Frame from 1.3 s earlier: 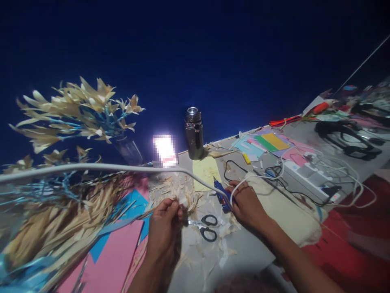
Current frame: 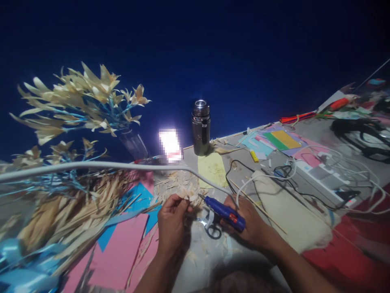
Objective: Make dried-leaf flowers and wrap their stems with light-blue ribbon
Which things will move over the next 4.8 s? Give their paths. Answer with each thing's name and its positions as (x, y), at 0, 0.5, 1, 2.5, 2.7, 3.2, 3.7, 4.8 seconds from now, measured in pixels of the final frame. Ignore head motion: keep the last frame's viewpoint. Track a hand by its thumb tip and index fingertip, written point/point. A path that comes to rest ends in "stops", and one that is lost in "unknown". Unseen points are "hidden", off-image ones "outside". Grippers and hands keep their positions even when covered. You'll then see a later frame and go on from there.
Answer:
small dried-leaf flower: (190, 200) (193, 201) (193, 204) (204, 210) (204, 211) (205, 212) (206, 217) (207, 221)
blue hot glue gun: (225, 214) (227, 189) (227, 196) stops
left hand: (193, 196)/(185, 202) (193, 198)/(185, 205) (195, 204)/(190, 205) (205, 212)/(202, 213) (206, 214)/(203, 216) (207, 214)/(204, 219) (207, 213)/(203, 216) (201, 219)/(206, 229)
right hand: (223, 218)/(224, 214) (232, 194)/(227, 189) (195, 213)/(196, 210) (200, 201)/(203, 203) (200, 200)/(203, 204) (201, 200)/(203, 203) (206, 208)/(210, 206) (207, 220)/(211, 218)

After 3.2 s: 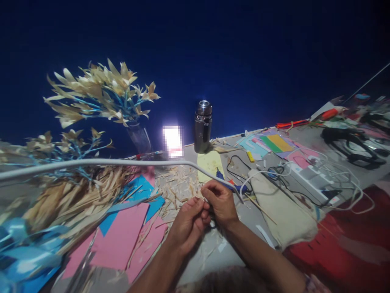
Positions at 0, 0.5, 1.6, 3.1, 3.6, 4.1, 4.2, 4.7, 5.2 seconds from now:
small dried-leaf flower: (204, 200) (205, 203) (206, 207) (208, 210) (206, 203) (207, 206) (206, 205) (205, 207) (207, 203)
left hand: (207, 201)/(202, 206) (206, 199)/(202, 204) (200, 206)/(204, 214) (204, 209)/(207, 218) (205, 206)/(206, 210) (204, 207)/(204, 209) (203, 207)/(203, 211) (201, 208)/(202, 211) (205, 207)/(203, 205)
right hand: (201, 189)/(202, 192) (206, 195)/(208, 195) (206, 206)/(209, 206) (207, 212)/(212, 208) (208, 208)/(209, 206) (209, 208)/(208, 206) (210, 208)/(207, 207) (209, 208)/(206, 209) (210, 205)/(208, 206)

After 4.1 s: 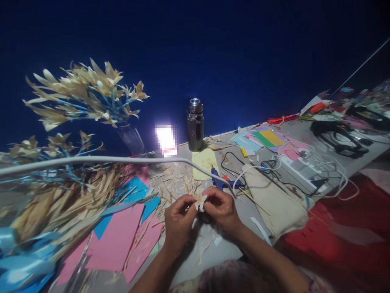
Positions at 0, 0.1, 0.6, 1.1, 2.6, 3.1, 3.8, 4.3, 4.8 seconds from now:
small dried-leaf flower: (200, 202) (200, 201) (199, 204) (201, 200) (202, 209) (203, 206) (196, 202) (197, 204) (206, 227)
left hand: (198, 203)/(198, 205) (197, 204)/(197, 207) (195, 204)/(196, 207) (199, 203)/(197, 202) (206, 210)/(202, 217) (205, 209)/(204, 215) (193, 204)/(197, 210) (197, 204)/(198, 212) (208, 225)/(208, 234)
right hand: (203, 204)/(202, 202) (204, 204)/(201, 203) (204, 203)/(200, 205) (204, 201)/(202, 202) (206, 212)/(208, 210) (208, 205)/(207, 206) (208, 197)/(211, 208) (211, 207)/(212, 211) (208, 229)/(210, 225)

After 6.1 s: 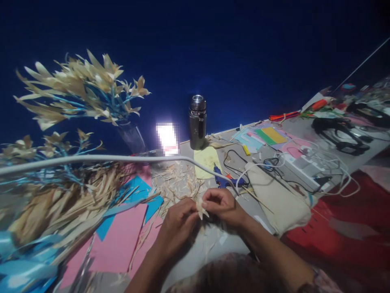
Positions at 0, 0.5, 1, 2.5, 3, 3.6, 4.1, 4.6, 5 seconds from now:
small dried-leaf flower: (200, 208) (202, 207) (200, 207) (203, 207) (194, 202) (202, 207) (203, 208) (192, 201) (194, 205)
left hand: (199, 212)/(201, 220) (194, 206)/(199, 208) (191, 207)/(197, 207) (195, 209)/(202, 212) (192, 206)/(192, 207) (196, 208)/(202, 211) (196, 208)/(203, 211) (194, 204)/(192, 207) (198, 209)/(197, 212)
right hand: (201, 204)/(205, 207) (200, 197)/(205, 203) (200, 196)/(205, 203) (206, 199)/(205, 203) (205, 195)/(203, 197) (202, 203)/(204, 205) (206, 205)/(203, 207) (205, 195)/(205, 197) (198, 208)/(200, 207)

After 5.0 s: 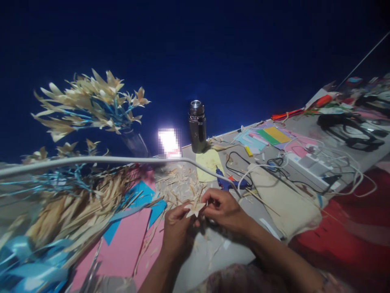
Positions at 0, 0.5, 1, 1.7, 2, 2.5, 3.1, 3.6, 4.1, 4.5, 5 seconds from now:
small dried-leaf flower: (195, 208) (200, 212) (197, 206) (199, 207) (199, 207) (194, 210) (179, 203) (176, 205) (172, 240) (169, 277) (109, 292)
left hand: (199, 212)/(198, 215) (200, 213)/(202, 219) (202, 210)/(198, 212) (202, 211)/(201, 219) (203, 214)/(199, 217) (199, 213)/(194, 214) (187, 202)/(182, 206) (187, 202)/(184, 211) unknown
right hand: (199, 211)/(202, 210) (208, 212)/(204, 212) (204, 210)/(199, 210) (203, 212)/(203, 211) (203, 214)/(205, 213) (210, 207)/(210, 208) (243, 228)/(239, 232) (245, 226)/(240, 229) (241, 216)/(240, 225) (207, 222)/(208, 228) (183, 229)/(185, 231)

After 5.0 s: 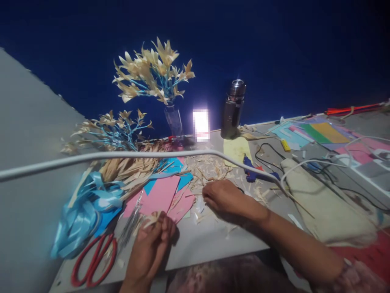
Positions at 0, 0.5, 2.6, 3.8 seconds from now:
small dried-leaf flower: (152, 221) (167, 219) hidden (206, 229)
left hand: (166, 219)/(164, 229) (176, 223)/(171, 225) unknown
right hand: (206, 198)/(208, 200) (206, 208)/(207, 210) (289, 201)/(287, 203) (243, 224)/(241, 232)

